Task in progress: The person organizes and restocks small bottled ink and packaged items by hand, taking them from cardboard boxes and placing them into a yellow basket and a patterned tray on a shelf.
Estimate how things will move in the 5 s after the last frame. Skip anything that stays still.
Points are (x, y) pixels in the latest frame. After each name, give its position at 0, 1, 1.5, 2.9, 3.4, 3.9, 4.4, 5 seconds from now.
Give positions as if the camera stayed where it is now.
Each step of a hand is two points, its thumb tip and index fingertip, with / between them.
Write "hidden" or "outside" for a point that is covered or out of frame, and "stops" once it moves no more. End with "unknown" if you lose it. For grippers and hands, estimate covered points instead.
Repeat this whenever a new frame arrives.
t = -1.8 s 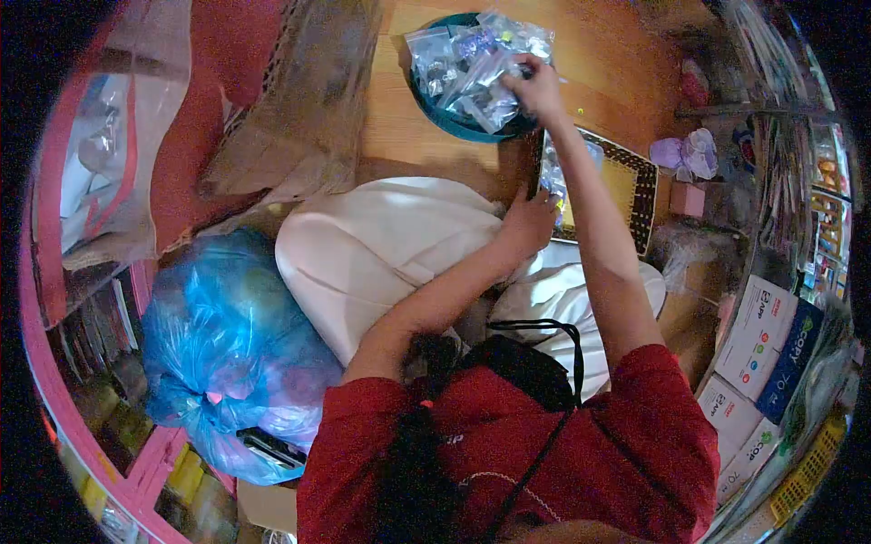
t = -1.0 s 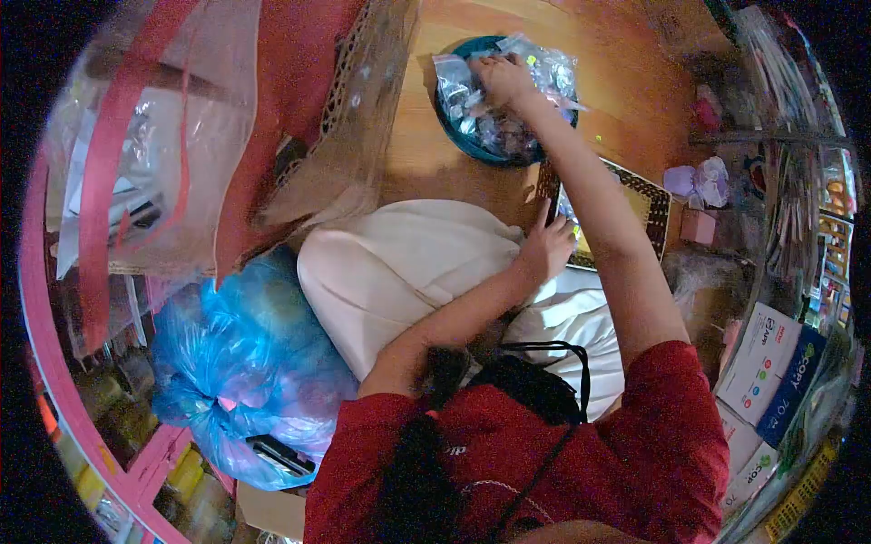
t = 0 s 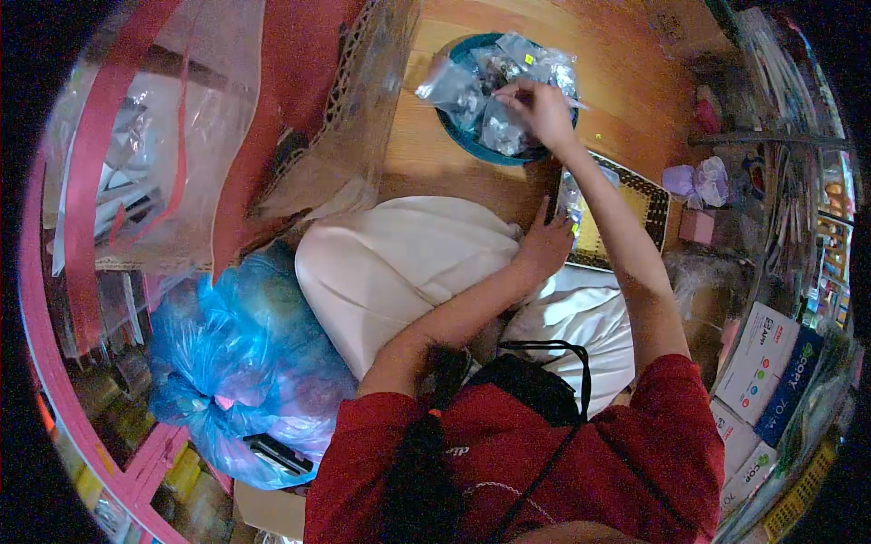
clear packet of silvery charms: (505, 125) (613, 272) (603, 232) stops
clear packet of dark beads: hidden hidden hidden (524, 111) (639, 250) (609, 235) (613, 238) (606, 228)
left hand: (563, 245)/(566, 234) (604, 275)/(599, 253) (584, 253)/(584, 242) (525, 134)/(513, 111) (614, 241)/(631, 234) (593, 249)/(606, 239) (601, 252)/(613, 237) (609, 212)/(603, 207)
right hand: (501, 102)/(503, 96) (633, 251)/(634, 245) (601, 241)/(610, 243) (638, 228)/(637, 229) (660, 242)/(639, 237) (617, 242)/(623, 236) (610, 238)/(617, 232) (614, 227)/(611, 231)

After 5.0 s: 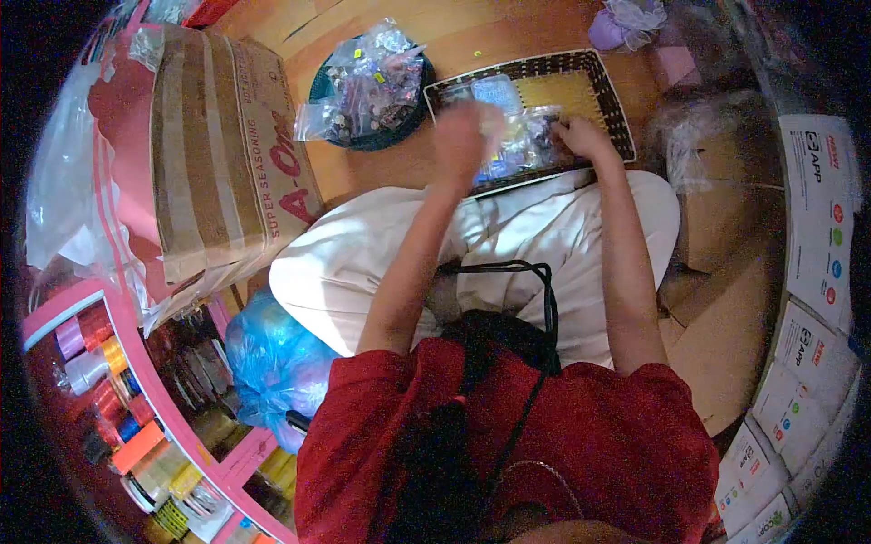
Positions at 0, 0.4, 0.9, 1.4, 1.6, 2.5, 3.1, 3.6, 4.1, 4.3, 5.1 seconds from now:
purple bead packet with yellow sticker: hidden (374, 85) (456, 145) (549, 115) (538, 92) (528, 97) stops
purple bead packet: hidden hidden hidden hidden hidden hidden (386, 78) (516, 73) (553, 90) (550, 92) (541, 91)
left hand: (492, 120)/(486, 119) (389, 80)/(354, 84) (484, 153)/(461, 137) (542, 148)/(532, 123) (544, 153)/(538, 136) (544, 145)/(544, 142) (407, 89)/(390, 83) (505, 102)/(494, 97) (535, 128)/(535, 123) stops
right hand: (550, 126)/(558, 131) (557, 121)/(565, 130) (546, 115)/(550, 118) (543, 110)/(547, 107) (534, 88)/(542, 85) (530, 97)/(546, 86) (545, 86)/(554, 83) (537, 93)/(527, 85) (551, 98)/(566, 91) (545, 97)/(564, 89) (542, 94)/(549, 89)

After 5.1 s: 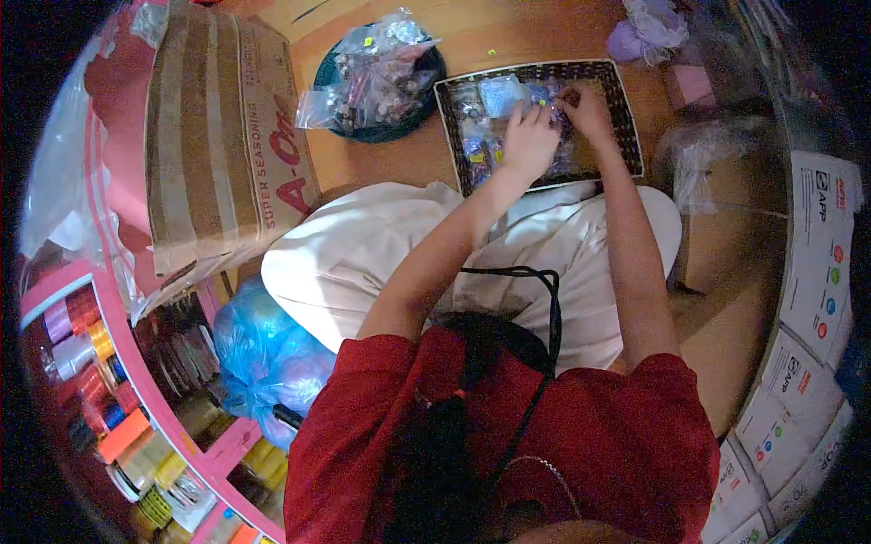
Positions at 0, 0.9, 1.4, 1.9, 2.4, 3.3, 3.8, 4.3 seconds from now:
clear packet of dark and white charms: hidden (386, 101) (593, 88) (590, 96) stops
clear packet of pale beads: hidden hidden hidden hidden hidden hidden (386, 29) (595, 145)
left hand: (548, 137)/(549, 131) (412, 105)/(387, 87) (585, 136)/(583, 99) (572, 142)/(572, 119) (564, 144)/(564, 117) (448, 43)/(440, 21) (394, 28)/(381, 18) (592, 158)/(600, 143)
right hand: (555, 100)/(562, 95) (576, 84)/(574, 85) (587, 99)/(593, 88) (592, 97)/(607, 77) (576, 116)/(582, 97) (585, 101)/(597, 104) (645, 79)/(650, 80) (653, 85)/(656, 85)

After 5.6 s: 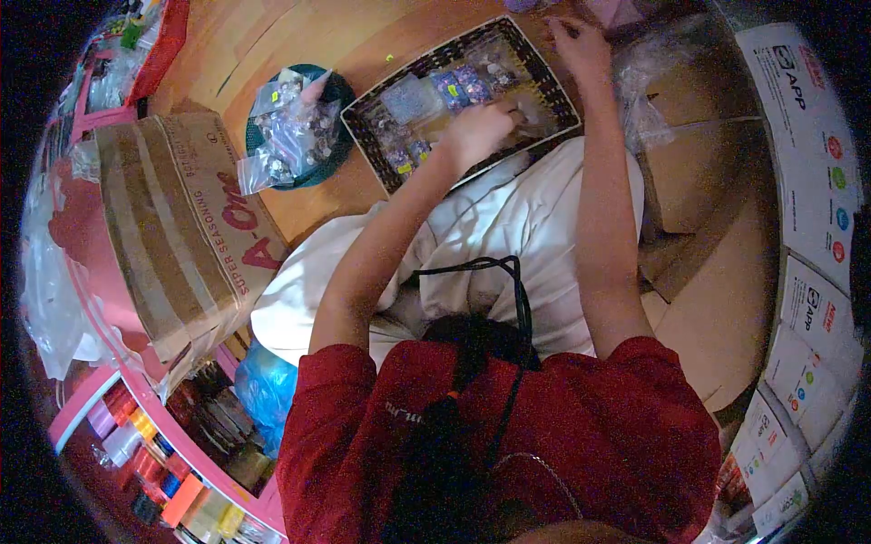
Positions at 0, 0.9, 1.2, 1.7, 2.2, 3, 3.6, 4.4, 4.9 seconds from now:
clear packet of pinkish charms: hidden hidden hidden (294, 124) (334, 99) (539, 93) stops
left hand: (505, 130)/(515, 121) (486, 138)/(503, 125) (491, 132)/(515, 119) (305, 127)/(293, 113) (313, 105)/(315, 95) (529, 99)/(541, 92) (525, 127)/(544, 111) (418, 81)/(419, 66) (298, 120)/(283, 115)

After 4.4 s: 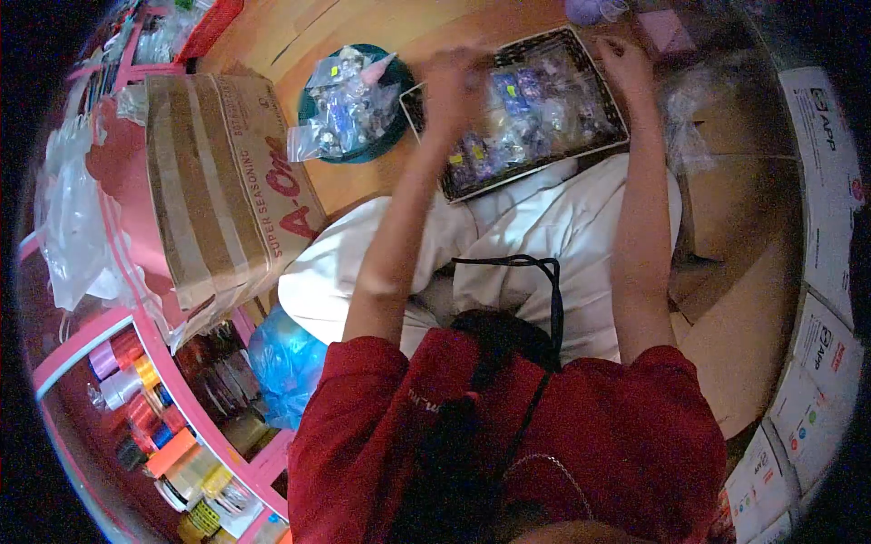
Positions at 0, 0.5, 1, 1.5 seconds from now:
clear zip packet of small dark trinkets: hidden (347, 95) (457, 35) (567, 57)
left hand: (482, 75)/(485, 61) (356, 97)/(342, 90) (425, 47)/(421, 44) (563, 48)/(550, 38)
right hand: (594, 39)/(602, 38) (596, 38)/(602, 38) (594, 33)/(600, 33) (586, 61)/(592, 51)

